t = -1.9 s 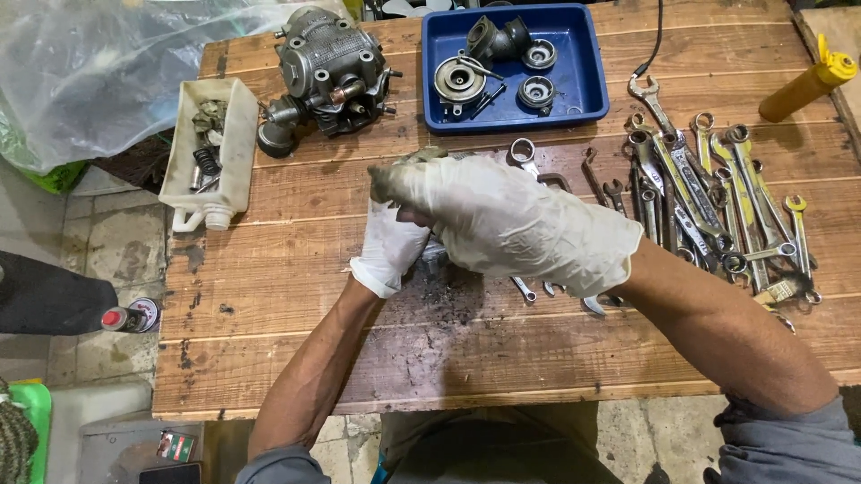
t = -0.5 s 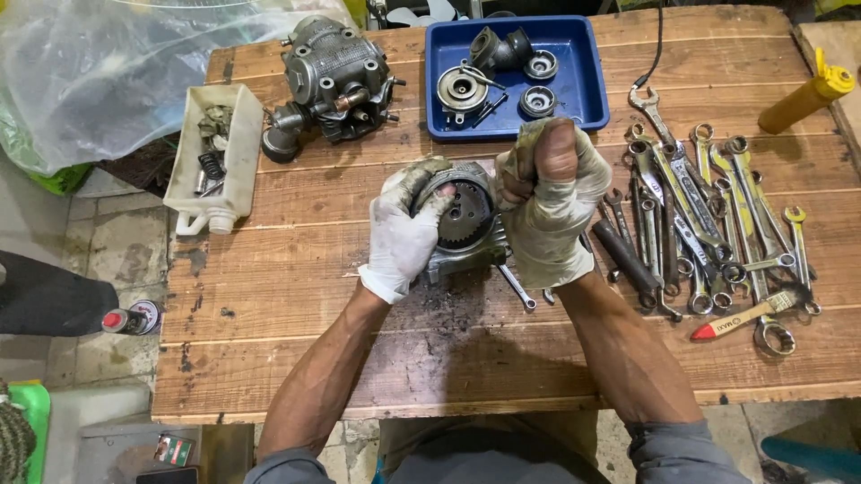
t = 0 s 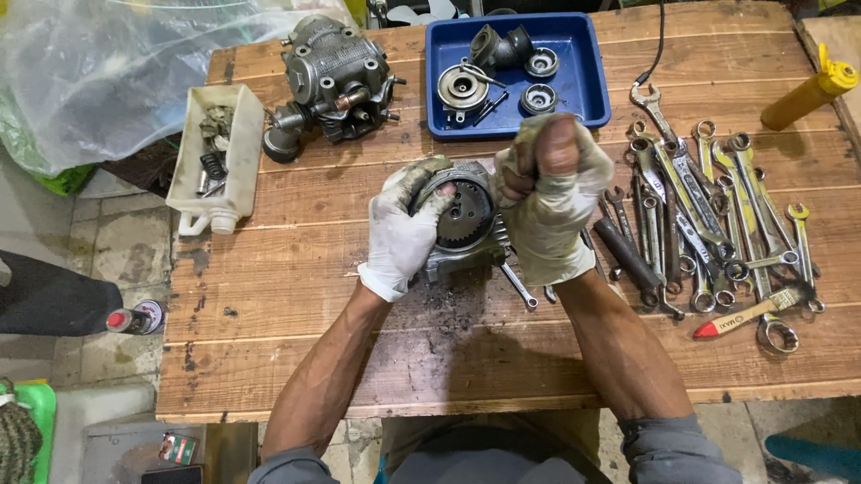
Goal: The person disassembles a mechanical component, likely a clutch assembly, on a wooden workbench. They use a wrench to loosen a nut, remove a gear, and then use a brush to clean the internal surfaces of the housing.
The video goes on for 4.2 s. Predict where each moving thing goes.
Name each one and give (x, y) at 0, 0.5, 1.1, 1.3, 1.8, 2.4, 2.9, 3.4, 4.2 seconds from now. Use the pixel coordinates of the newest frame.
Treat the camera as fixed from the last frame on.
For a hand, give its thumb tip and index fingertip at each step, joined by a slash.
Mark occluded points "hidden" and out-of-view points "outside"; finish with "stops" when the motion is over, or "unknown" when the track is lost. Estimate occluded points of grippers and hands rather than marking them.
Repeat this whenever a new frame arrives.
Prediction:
L-shaped steel hex key: hidden hidden hidden hidden (504, 102) (532, 134) (501, 202) (548, 225) (618, 258)
left hand: (459, 190)/(447, 163) (451, 205)/(450, 167) (447, 206)/(447, 166) (447, 203)/(446, 164) (450, 199)/(441, 159) (449, 199)/(444, 161) (447, 203)/(447, 163) (446, 205)/(445, 165) (448, 195)/(440, 162)
right hand: (568, 116)/(532, 158) (507, 92)/(493, 128) (499, 117)/(483, 96) (491, 128)/(475, 106) (488, 121)/(474, 123) (528, 97)/(509, 100) (527, 216)/(510, 176) (519, 195)/(521, 214) (493, 245)/(510, 235)

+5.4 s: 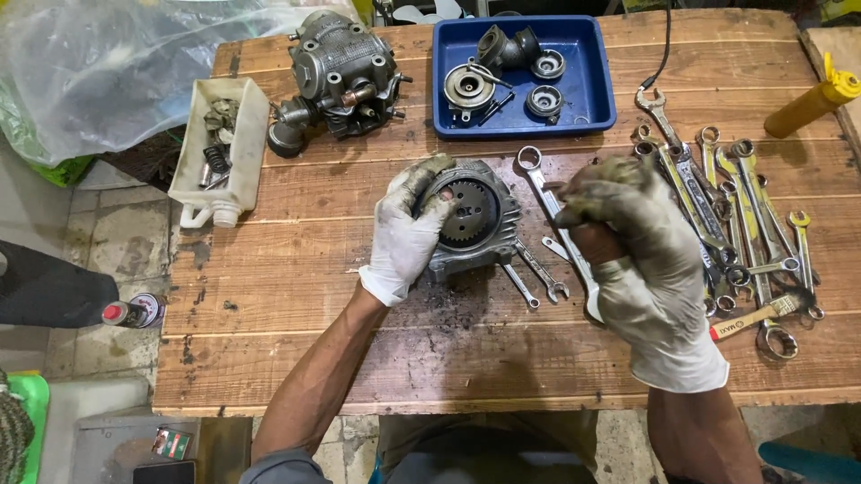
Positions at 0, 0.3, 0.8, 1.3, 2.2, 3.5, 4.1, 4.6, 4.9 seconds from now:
grey cylinder head with toothed sprocket: (467, 218) (466, 217) (459, 222) (457, 233) (456, 246) (456, 246) (452, 244) (461, 231) (457, 236)
L-shaped steel hex key: (615, 179) (612, 144) (503, 123) (428, 132) hidden hidden hidden (450, 126) (431, 130)
left hand: (454, 198)/(447, 160) (455, 188)/(447, 157) (458, 187)/(449, 158) (454, 190)/(444, 190) (440, 186)/(444, 170) (450, 198)/(452, 167) (446, 198)/(452, 170) (467, 195)/(459, 166) (459, 197)/(456, 167)
right hand: (572, 224)/(564, 210) (594, 194)/(587, 164) (497, 135)/(483, 120) (436, 149)/(418, 153) (415, 190)/(413, 204) (432, 164)/(444, 202) (413, 173)/(421, 199) (452, 94)/(450, 149) (424, 119)/(424, 150)

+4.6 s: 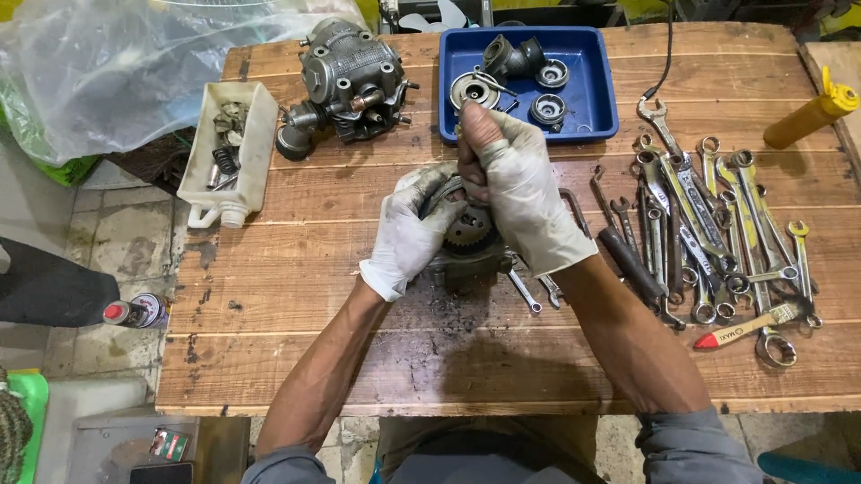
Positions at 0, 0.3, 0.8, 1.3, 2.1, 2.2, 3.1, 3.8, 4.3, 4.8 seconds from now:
grey cylinder head with toothed sprocket: (467, 234) (463, 239) (465, 228) (468, 225) (470, 219) stops
L-shaped steel hex key: (460, 130) (441, 135) (502, 182) (521, 161) (499, 245) (498, 248) (498, 254) (494, 247) (497, 245) (502, 254)
left hand: (473, 198)/(466, 171) (465, 200)/(462, 172) (458, 218)/(457, 169) (461, 215)/(463, 164) (472, 196)/(462, 162) (470, 196)/(461, 162) (468, 190)/(460, 159) (467, 207)/(459, 163) (470, 206)/(462, 162) (474, 202)/(463, 163)
right hand: (463, 100)/(459, 153) (434, 123)/(434, 153) (493, 82)/(493, 114) (506, 184)/(503, 178) (490, 246)/(489, 209) (488, 250)/(489, 217) (487, 248)/(488, 218) (481, 250)/(488, 202) (482, 249)/(489, 206) (513, 267)/(509, 235)

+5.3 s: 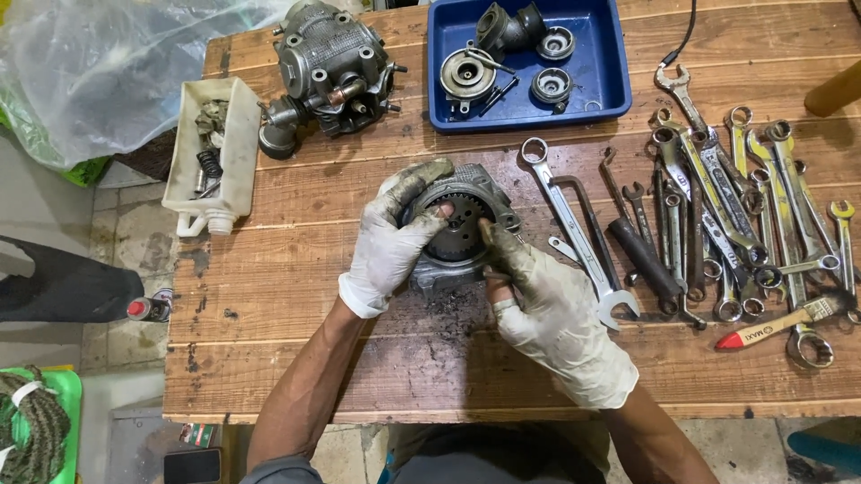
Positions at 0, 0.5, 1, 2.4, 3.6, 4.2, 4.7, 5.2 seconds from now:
grey cylinder head with toothed sprocket: (459, 226) (460, 227) (459, 226) (462, 213) (457, 210) (458, 209) (461, 209) (449, 235)
L-shaped steel hex key: (495, 276) (490, 279) (491, 280) (539, 249) (466, 261) (468, 262) (521, 254) (533, 238)
left hand: (460, 209)/(446, 167) (459, 206)/(444, 166) (458, 204)/(444, 166) (445, 200)/(440, 164) (446, 189)/(445, 154) (445, 182)/(445, 149) (445, 187)/(449, 152) (440, 205)/(456, 173)
right hand: (496, 276)/(489, 236) (485, 275)/(483, 241) (482, 280)/(477, 247) (545, 294)/(541, 278) (492, 266)/(479, 200) (486, 266)/(479, 209) (532, 266)/(533, 223) (553, 266)/(544, 259)

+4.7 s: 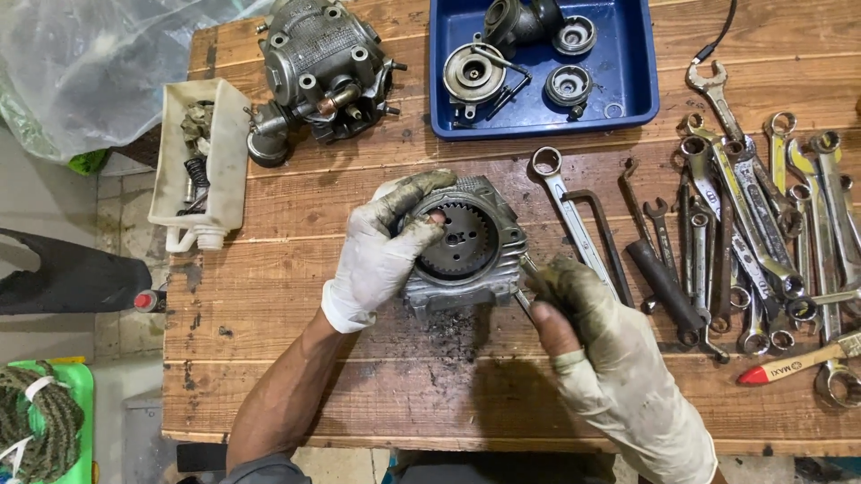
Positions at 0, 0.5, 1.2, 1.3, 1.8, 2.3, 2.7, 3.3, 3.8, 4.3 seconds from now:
grey cylinder head with toothed sprocket: (461, 245) (448, 274) (443, 279) (442, 275) (446, 253) (449, 240) (449, 239) (437, 245) (424, 238) (422, 240)
L-shaped steel hex key: (527, 305) (541, 289) (534, 299) (538, 295) (561, 256) (552, 252) (554, 257) hidden hidden hidden
left hand: (444, 221)/(448, 180) (438, 241)/(457, 205) (437, 248)/(456, 212) (432, 254)/(452, 209) (447, 241)/(459, 196) (444, 225)/(456, 190) (438, 220)/(452, 190) (432, 220)/(438, 175) (427, 292)/(401, 169) (412, 238)/(406, 185)
right hand: (539, 320)/(542, 270) (563, 325)/(553, 313) (562, 334)/(559, 300) (563, 333)/(566, 291) (578, 291)/(582, 271) (574, 297)/(572, 269) (567, 290)/(574, 266) (484, 268)/(459, 227) (452, 249)/(444, 200) (441, 197)/(433, 192)

